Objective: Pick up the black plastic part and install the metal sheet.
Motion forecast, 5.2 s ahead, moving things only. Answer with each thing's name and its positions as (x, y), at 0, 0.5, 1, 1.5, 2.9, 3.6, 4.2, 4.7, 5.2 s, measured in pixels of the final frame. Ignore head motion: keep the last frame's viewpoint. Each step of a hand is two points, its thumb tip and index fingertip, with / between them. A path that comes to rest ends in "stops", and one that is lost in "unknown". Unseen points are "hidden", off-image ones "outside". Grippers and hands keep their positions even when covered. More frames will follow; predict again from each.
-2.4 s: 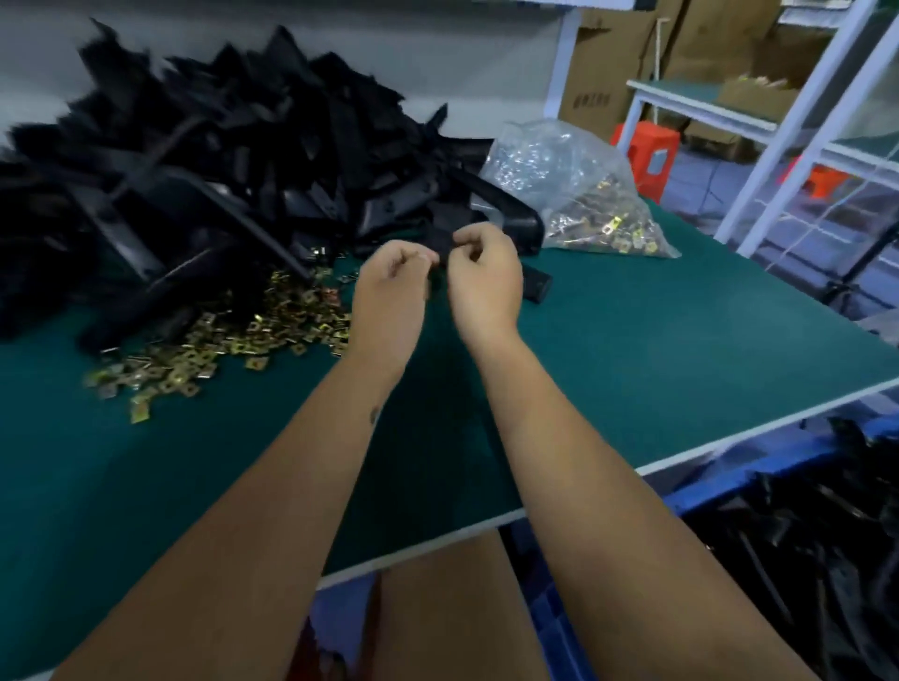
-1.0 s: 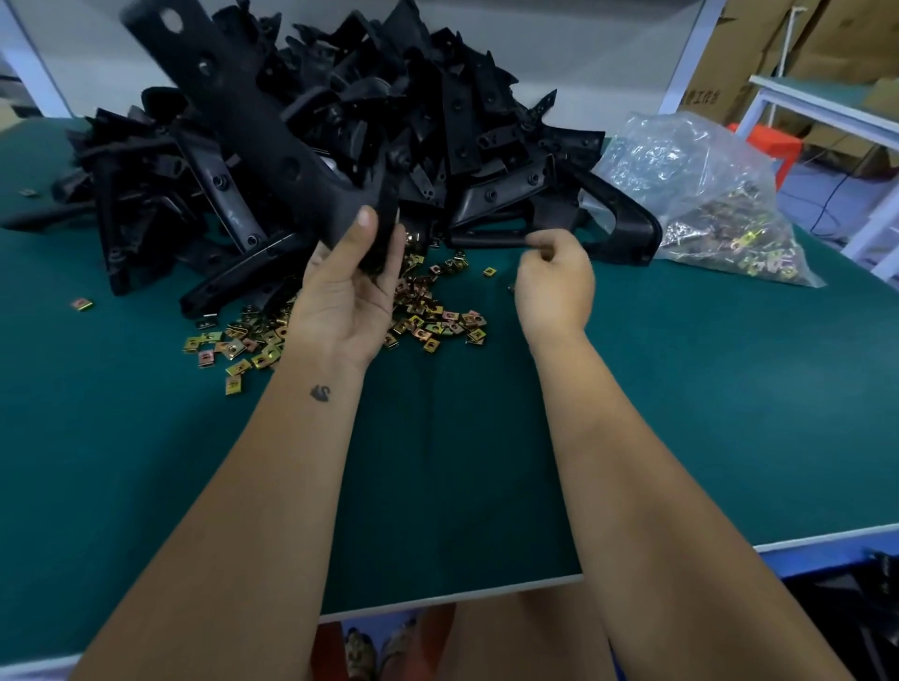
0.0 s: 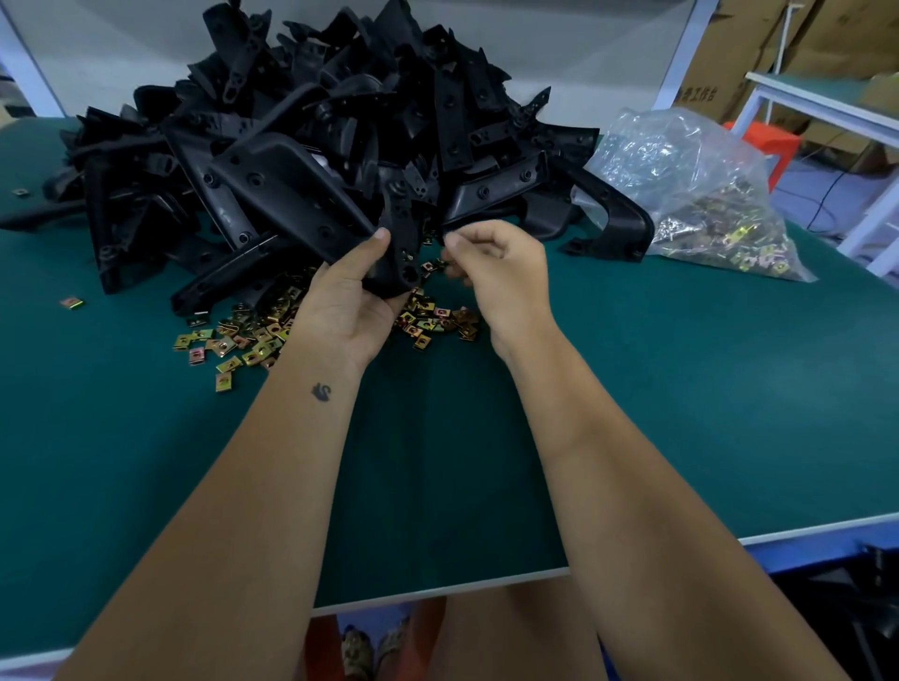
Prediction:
black angled plastic part: (326, 229) (345, 229) (346, 230) (348, 226) (346, 234) (357, 228) (323, 229) (330, 211) (337, 220)
small brass metal clip: (448, 250) (449, 217) (446, 221) (444, 228) (430, 220) (414, 211) (402, 204) (404, 185) (405, 190)
small brass metal clip: hidden hidden hidden hidden hidden hidden hidden (456, 260) (456, 235)
left hand: (391, 237)/(388, 228) (410, 231)/(415, 229) (411, 232)/(426, 230) (416, 236)/(420, 227) (421, 242)/(426, 235) (430, 254)/(427, 231) (387, 262)/(389, 231) (389, 243)/(381, 229) (390, 245)/(387, 235)
right hand: (452, 241)/(449, 242) (457, 229)/(455, 218) (448, 235)/(448, 221) (445, 236)/(447, 222) (434, 219)/(429, 239) (430, 216)/(420, 255) (538, 274)/(519, 245) (466, 270)/(457, 259) (463, 245)/(458, 226)

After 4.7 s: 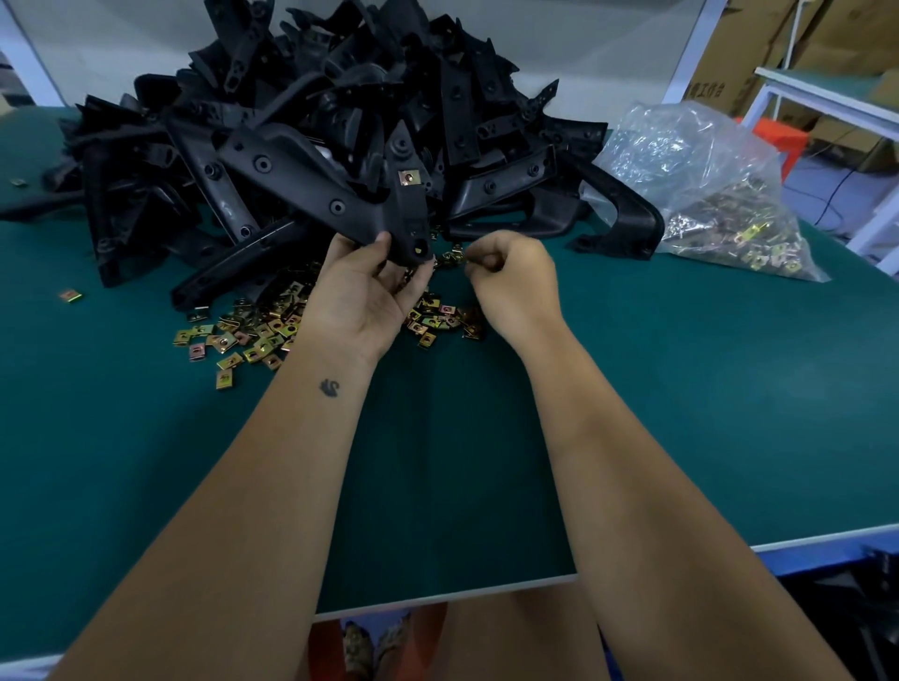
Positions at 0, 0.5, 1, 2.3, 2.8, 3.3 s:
black angled plastic part: (334, 205) (341, 214) (345, 211) (356, 211) (364, 214) (337, 213)
small brass metal clip: (410, 178) (411, 183) (416, 183) (433, 186) (444, 197) (410, 175)
small brass metal clip: (462, 256) (463, 231) (446, 222) (454, 231) (446, 243) (428, 219)
left hand: (394, 238)/(386, 223) (395, 240)/(393, 230) (408, 228)/(401, 221) (431, 239)/(413, 214) (437, 250)/(420, 223) (412, 249)/(399, 215)
right hand: (472, 267)/(463, 255) (470, 240)/(464, 221) (454, 235)/(449, 217) (458, 239)/(459, 214) (451, 249)/(462, 230) (417, 227)/(426, 241)

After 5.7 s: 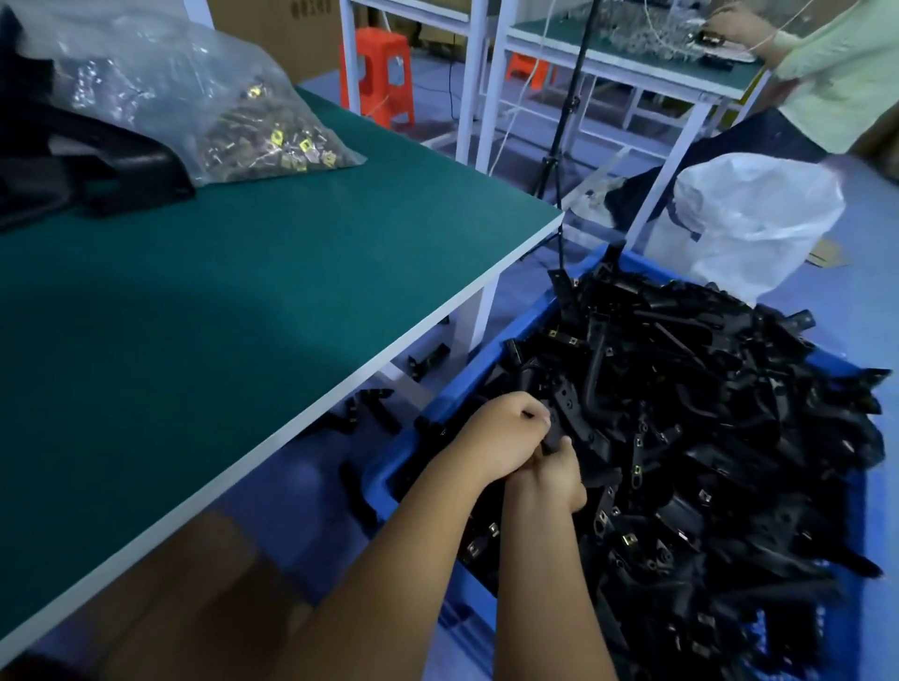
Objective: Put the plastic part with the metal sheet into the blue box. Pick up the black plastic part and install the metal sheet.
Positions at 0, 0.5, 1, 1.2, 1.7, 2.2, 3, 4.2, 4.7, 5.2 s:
black angled plastic part: (129, 152) (129, 152) (129, 152) (129, 152) (65, 154) outside outside outside outside outside
left hand: (544, 416)/(558, 419) (460, 275)/(482, 271) outside outside outside outside outside outside outside outside

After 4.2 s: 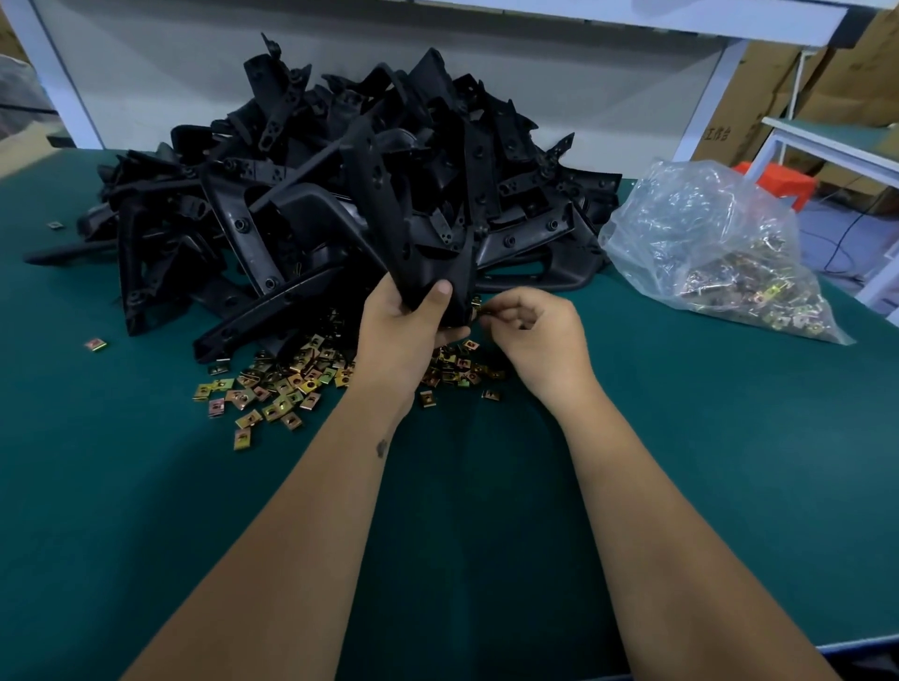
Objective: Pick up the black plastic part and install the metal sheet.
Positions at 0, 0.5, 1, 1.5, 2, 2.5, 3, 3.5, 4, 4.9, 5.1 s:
black angled plastic part: (396, 246) (374, 244) (380, 250) (387, 254) (373, 256) (373, 256) (373, 256) (379, 259) (382, 259) (378, 249) (305, 248)
small brass metal clip: (478, 307) (481, 288) (484, 285) (483, 290) (489, 293) (501, 280) (469, 257) (475, 261) (466, 264) (461, 260) (388, 232)
left hand: (442, 281)/(445, 263) (426, 281)/(425, 261) (466, 294)/(453, 270) (475, 298)/(456, 269) (435, 264)/(433, 264) (430, 265)/(434, 264) (437, 256)/(443, 258) (449, 265)/(445, 252) (452, 268)/(448, 254) (430, 275)/(422, 256) (371, 257)/(383, 254)
right hand: (485, 321)/(481, 311) (483, 303)/(481, 286) (480, 299)/(482, 268) (477, 302)/(494, 304) (496, 298)/(487, 282) (502, 280)/(501, 274) (465, 272)/(478, 250) (469, 271)/(486, 256) (459, 277)/(480, 264) (475, 253)/(457, 274) (490, 306)/(479, 327)

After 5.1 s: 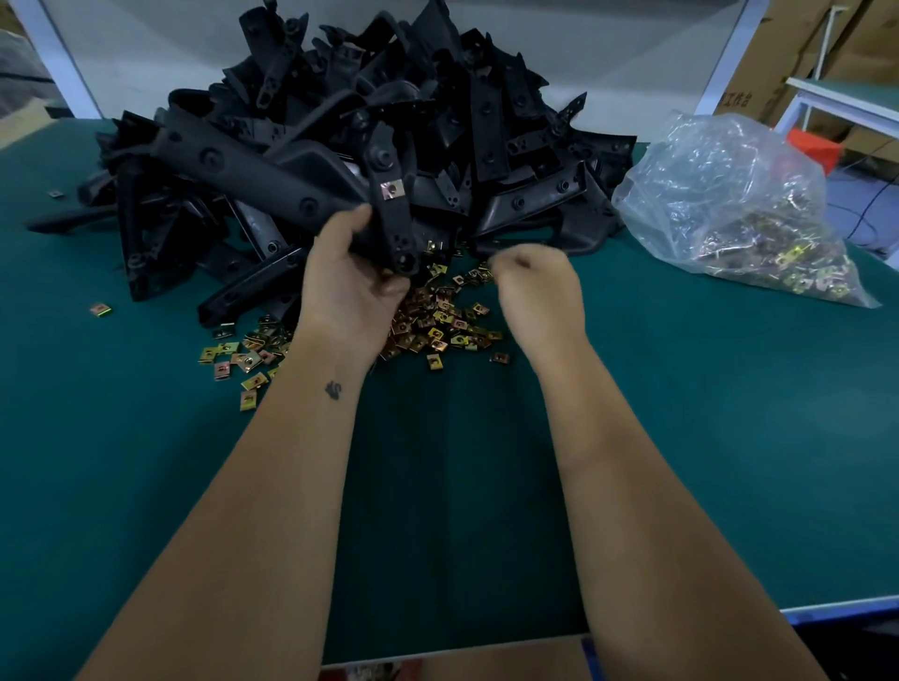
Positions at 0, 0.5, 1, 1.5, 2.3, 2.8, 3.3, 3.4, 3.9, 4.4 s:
black angled plastic part: (306, 205) (336, 215) (345, 216) (354, 218) (355, 217) (353, 217) (360, 215) (366, 214) (371, 214) (355, 222)
small brass metal clip: (392, 188) (419, 202) (429, 201) (436, 200) (436, 199) (432, 196) (443, 197) (451, 200) (454, 201) (432, 190)
left hand: (375, 216)/(387, 212) (399, 243)/(410, 235) (413, 245)/(413, 231) (424, 251)/(434, 235) (425, 255)/(434, 237) (423, 253)/(430, 235) (432, 253)/(427, 225) (439, 254)/(430, 224) (442, 255)/(438, 221) (432, 263)/(428, 227)
right hand: (499, 267)/(487, 289) (486, 295)/(478, 292) (463, 262)/(460, 243) (474, 251)/(478, 222) (458, 247)/(464, 242) (456, 245)/(462, 241) (454, 252)/(463, 244) (455, 256)/(468, 246) (457, 252)/(463, 242) (431, 245)/(434, 251)

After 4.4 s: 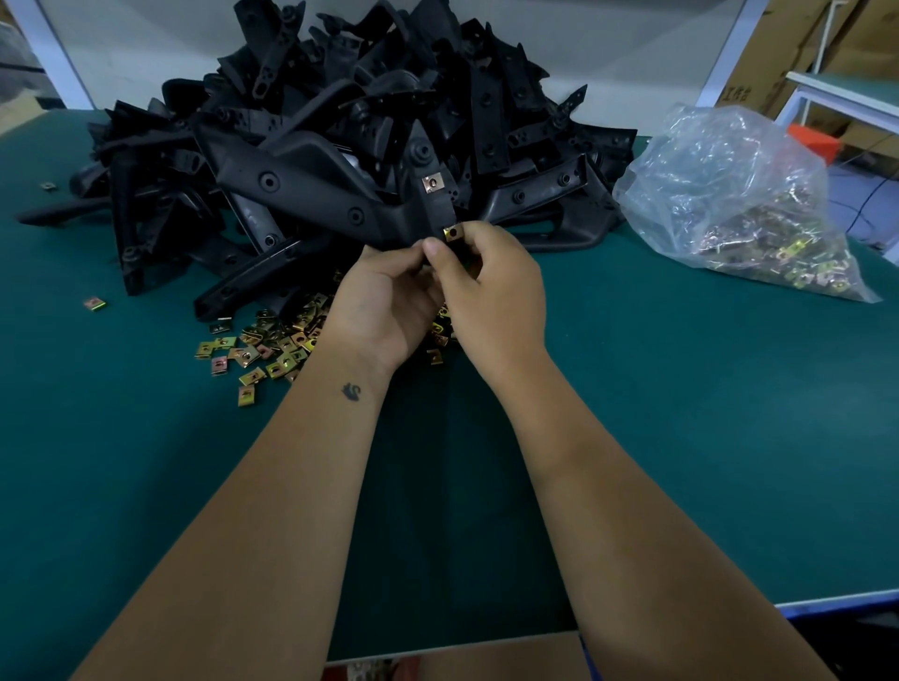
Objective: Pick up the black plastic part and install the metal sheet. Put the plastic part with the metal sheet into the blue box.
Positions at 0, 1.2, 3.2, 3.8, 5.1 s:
black angled plastic part: (354, 215) (504, 217) hidden hidden hidden
black angled plastic part: (577, 223) (577, 223) (577, 223) (579, 217) (380, 200)
small brass metal clip: (433, 183) (605, 175) hidden hidden hidden
small brass metal clip: (452, 233) (619, 231) hidden hidden hidden
left hand: (432, 257)/(428, 221) (538, 226)/(542, 234) (444, 274)/(479, 289) (431, 269)/(458, 271) (372, 230)/(376, 211)
right hand: (431, 239)/(434, 244) (559, 248)/(569, 239) (512, 271)/(514, 249) (547, 234)/(571, 215) (500, 245)/(483, 227)

